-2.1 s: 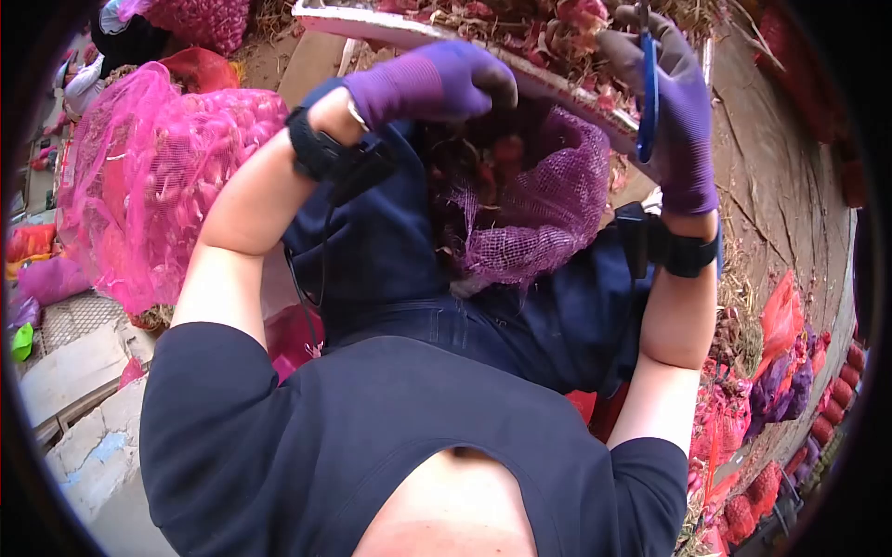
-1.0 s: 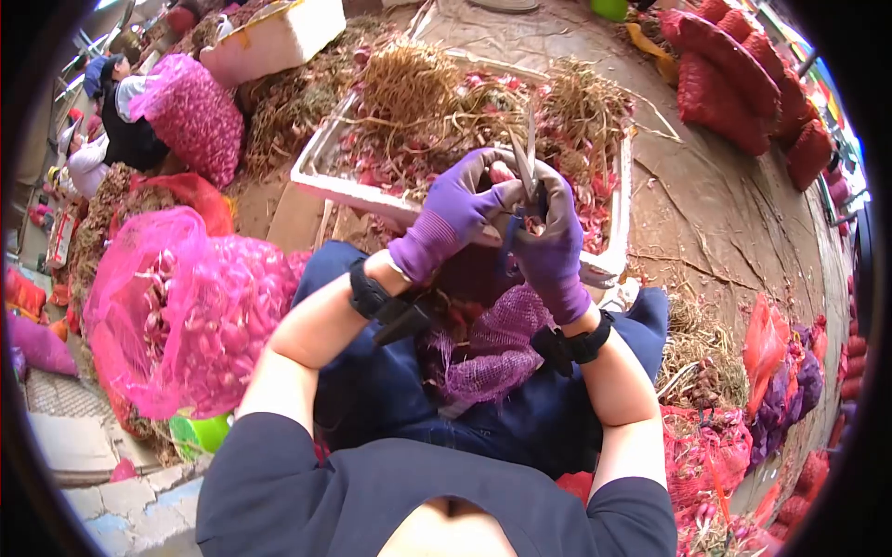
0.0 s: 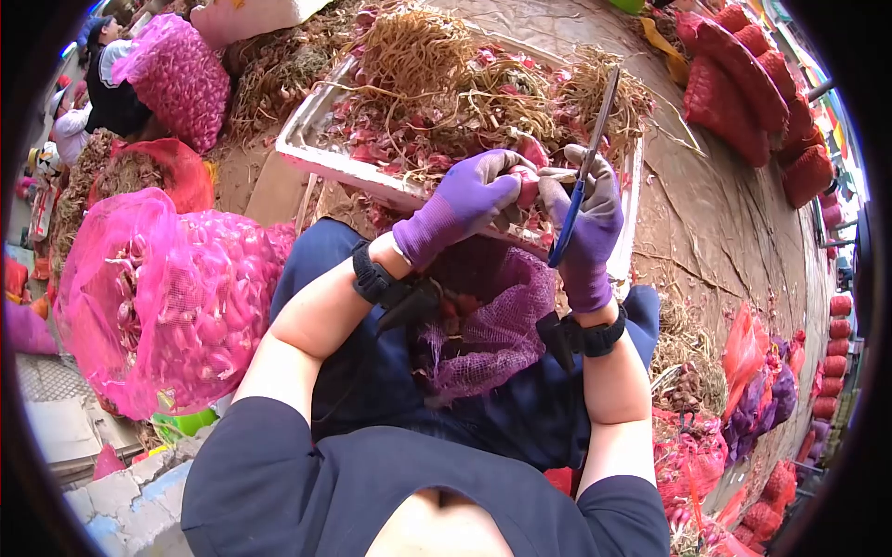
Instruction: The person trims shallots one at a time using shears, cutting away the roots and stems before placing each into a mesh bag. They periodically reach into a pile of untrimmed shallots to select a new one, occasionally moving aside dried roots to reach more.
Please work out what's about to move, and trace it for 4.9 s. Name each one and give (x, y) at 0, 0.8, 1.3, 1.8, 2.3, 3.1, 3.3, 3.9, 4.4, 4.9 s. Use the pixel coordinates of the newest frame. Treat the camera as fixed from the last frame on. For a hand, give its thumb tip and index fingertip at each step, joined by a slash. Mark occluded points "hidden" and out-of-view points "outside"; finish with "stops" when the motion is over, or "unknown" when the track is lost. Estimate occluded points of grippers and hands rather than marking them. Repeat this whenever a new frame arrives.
blue-handled shears: (583, 174) (597, 178) (595, 183) (599, 178) (578, 184) (615, 178) (608, 181) (628, 182) (653, 193) (634, 191)
pink shallot: (524, 184) (533, 180) (536, 179) (536, 180) (524, 181) (540, 183) (539, 193) (559, 185) (589, 182) (522, 156)
left hand: (519, 181)/(534, 177) (523, 199)/(525, 189) (526, 191)/(523, 191) (522, 190)/(522, 190) (514, 191)/(514, 189) (495, 157)/(501, 159) (531, 184)/(545, 173) (552, 204)/(544, 180) (523, 225)/(537, 207) (529, 156)/(552, 157)
right hand: (547, 181)/(568, 152) (558, 182)/(579, 156) (556, 180)/(582, 154) (563, 182)/(584, 155) (539, 183)/(564, 160) (578, 178)/(596, 153) (572, 186)/(585, 159) (595, 174)/(609, 154) (629, 179)/(635, 162) (608, 176)/(614, 152)

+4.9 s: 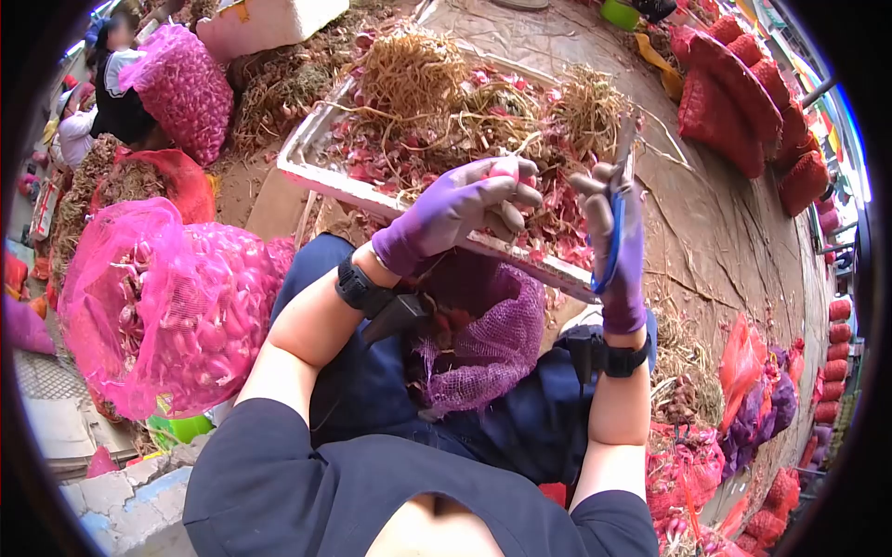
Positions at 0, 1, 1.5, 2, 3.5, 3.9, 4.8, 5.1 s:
blue-handled shears: (616, 206) (568, 201) (572, 194) (566, 196) (587, 210) (591, 196) (623, 200) (617, 192)
pink shallot: (507, 175) (501, 180) (519, 198) (508, 180) (369, 186) hidden hidden hidden
left hand: (513, 175)/(537, 176) (493, 164)/(524, 166) (517, 206)/(527, 181) (500, 183)/(511, 157) (370, 216)/(352, 150) (130, 281)/(93, 266) (143, 276)/(140, 252) (219, 345)/(206, 325)
right hand: (589, 192)/(598, 169) (532, 208)/(545, 190) (541, 206)/(553, 183) (546, 202)/(559, 186) (561, 177)/(579, 144) (577, 182)/(575, 163) (609, 189)/(604, 172) (597, 188)/(599, 165)

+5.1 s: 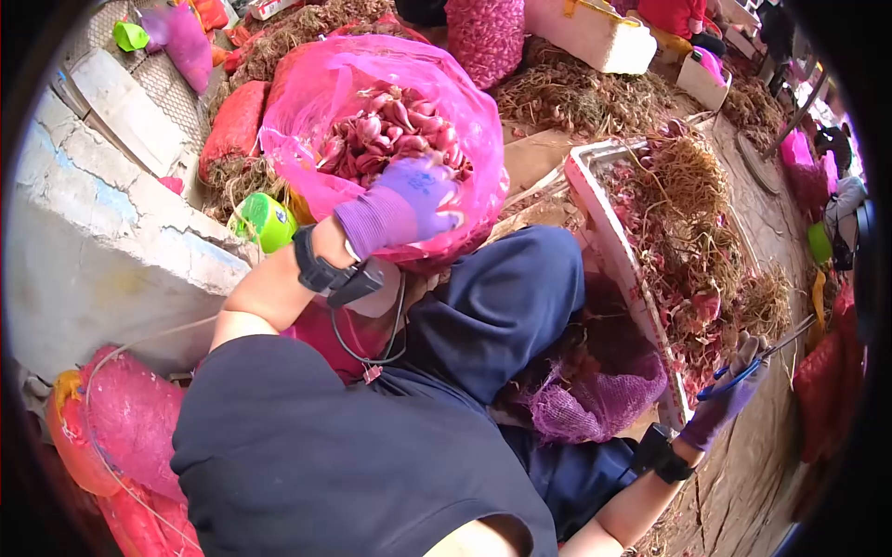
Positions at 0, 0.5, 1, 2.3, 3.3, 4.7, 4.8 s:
blue-handled shears: (755, 359) (751, 381) (728, 355) (748, 333) (748, 351) (748, 341) (748, 337)
pink shallot: (705, 305) (705, 305) (723, 246) (725, 312) (728, 328) (719, 313) (720, 310)
left hand: (454, 219)/(454, 196) (687, 332)/(703, 293) (733, 236)/(731, 250) (723, 320)/(736, 297) (729, 329)/(739, 325) (722, 308)/(732, 312) (721, 301)/(731, 305)
right hand: (751, 346)/(756, 337) (755, 358)/(757, 357) (727, 342)/(715, 340) (731, 318)/(748, 316) (733, 345)/(740, 331) (732, 329)/(748, 320) (734, 326)/(749, 319)

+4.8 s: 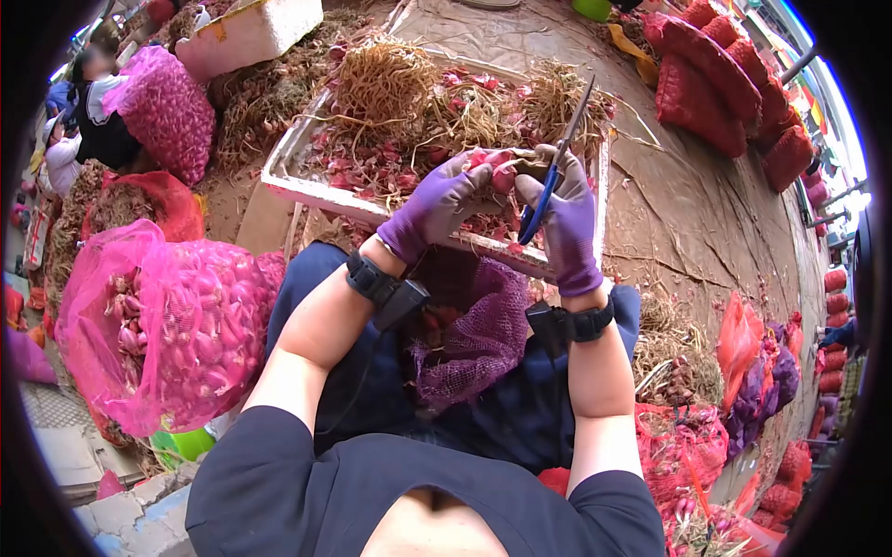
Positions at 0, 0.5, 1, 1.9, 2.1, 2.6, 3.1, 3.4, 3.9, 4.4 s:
blue-handled shears: (555, 167) (563, 175) (520, 186) (537, 177) (523, 189) (559, 173) (548, 175) (543, 179) (533, 178) (529, 181)
pink shallot: (499, 173) (504, 179) (491, 191) (485, 184) (484, 184) (483, 178) (494, 179) (496, 187) (491, 184) (488, 173)
left hand: (488, 167)/(510, 154) (483, 168)/(514, 167) (480, 174)/(501, 178) (491, 183)/(501, 178) (482, 173)/(495, 176) (472, 165)/(494, 160) (497, 193)/(502, 162) (496, 216)/(499, 177) (496, 199)/(492, 163) (485, 185)/(506, 181)
right hand: (527, 176)/(541, 149) (536, 176)/(555, 152) (515, 198)/(518, 164) (515, 189)/(525, 168) (508, 191)/(519, 165) (530, 181)/(542, 164) (510, 183)/(531, 162) (511, 182)/(531, 163) (507, 195)/(518, 170) (497, 189)/(521, 164)

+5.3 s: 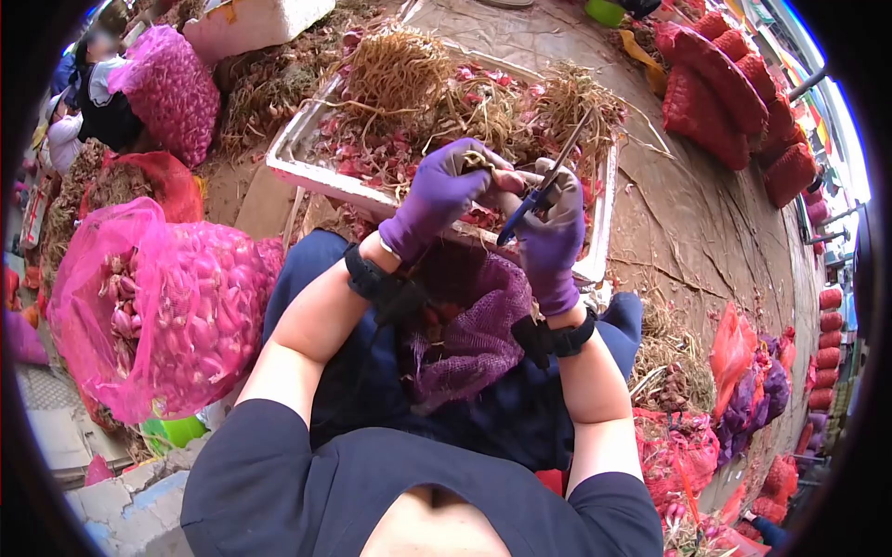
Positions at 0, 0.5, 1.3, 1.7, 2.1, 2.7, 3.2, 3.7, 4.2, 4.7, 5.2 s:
blue-handled shears: (545, 182) (528, 183) (556, 183) (545, 182) (548, 180) (537, 183) (550, 176) (546, 202) (513, 209) (538, 199) (555, 180)
pink shallot: (507, 181) (509, 181) (520, 176) (512, 181) (507, 180) (508, 189) (498, 181) (455, 136) (476, 159) (471, 159) (505, 174)
left hand: (487, 177)/(502, 166) (502, 172)/(508, 169) (495, 170)/(501, 158) (494, 176)/(497, 168) (489, 169)/(491, 168) (498, 182)/(507, 177) (475, 154)/(474, 136) (437, 119)/(462, 105) (476, 145)/(471, 100) (464, 141)/(468, 113) (505, 184)/(507, 151)
right hand: (507, 190)/(533, 168) (514, 196)/(535, 163) (519, 187)/(546, 158) (511, 191)/(537, 164) (513, 193)/(539, 162) (530, 201)/(536, 163) (515, 194)/(535, 157) (511, 213)/(543, 179) (485, 224)/(515, 197) (502, 199)/(522, 194) (517, 186)/(539, 163)

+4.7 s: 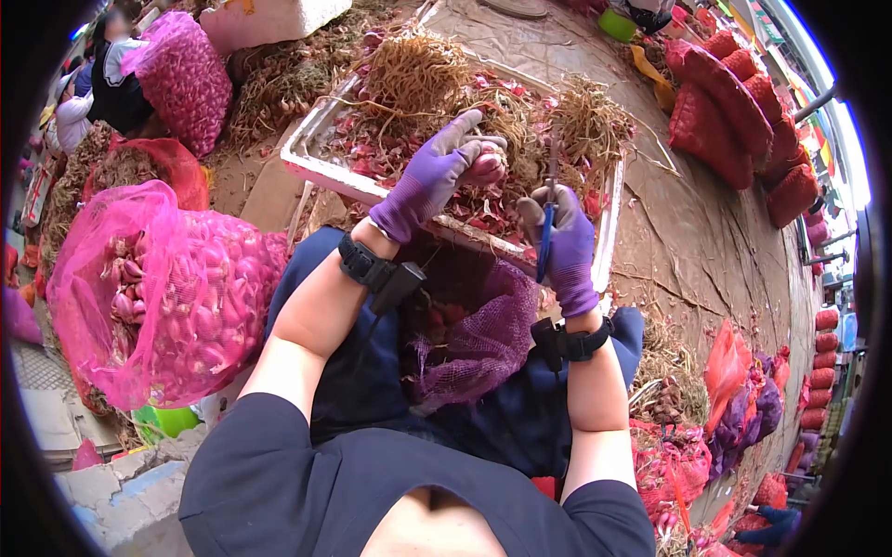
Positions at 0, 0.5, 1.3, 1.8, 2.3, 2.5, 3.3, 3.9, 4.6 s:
blue-handled shears: (549, 209) (567, 191) (579, 186) (555, 195) (553, 193) (553, 195) (545, 208) (566, 195) (544, 194)
pink shallot: (486, 166) (520, 182) (542, 184) (523, 206) (519, 208) (519, 210) (518, 217) (527, 199) (521, 200)
left hand: (482, 148)/(486, 121) (519, 192)/(522, 160) (518, 197)/(533, 161) (507, 214)/(530, 187) (513, 214)/(531, 193) (512, 216)/(529, 194) (509, 205)/(521, 199) (510, 167)/(521, 156) (511, 189)/(517, 184)
right hand: (515, 206)/(534, 203) (531, 194)/(552, 174) (546, 191)/(566, 172) (533, 207)/(535, 187) (526, 210)/(534, 185) (526, 210)/(534, 186) (522, 214)/(532, 204) (535, 209)/(547, 187) (516, 209)/(540, 183)

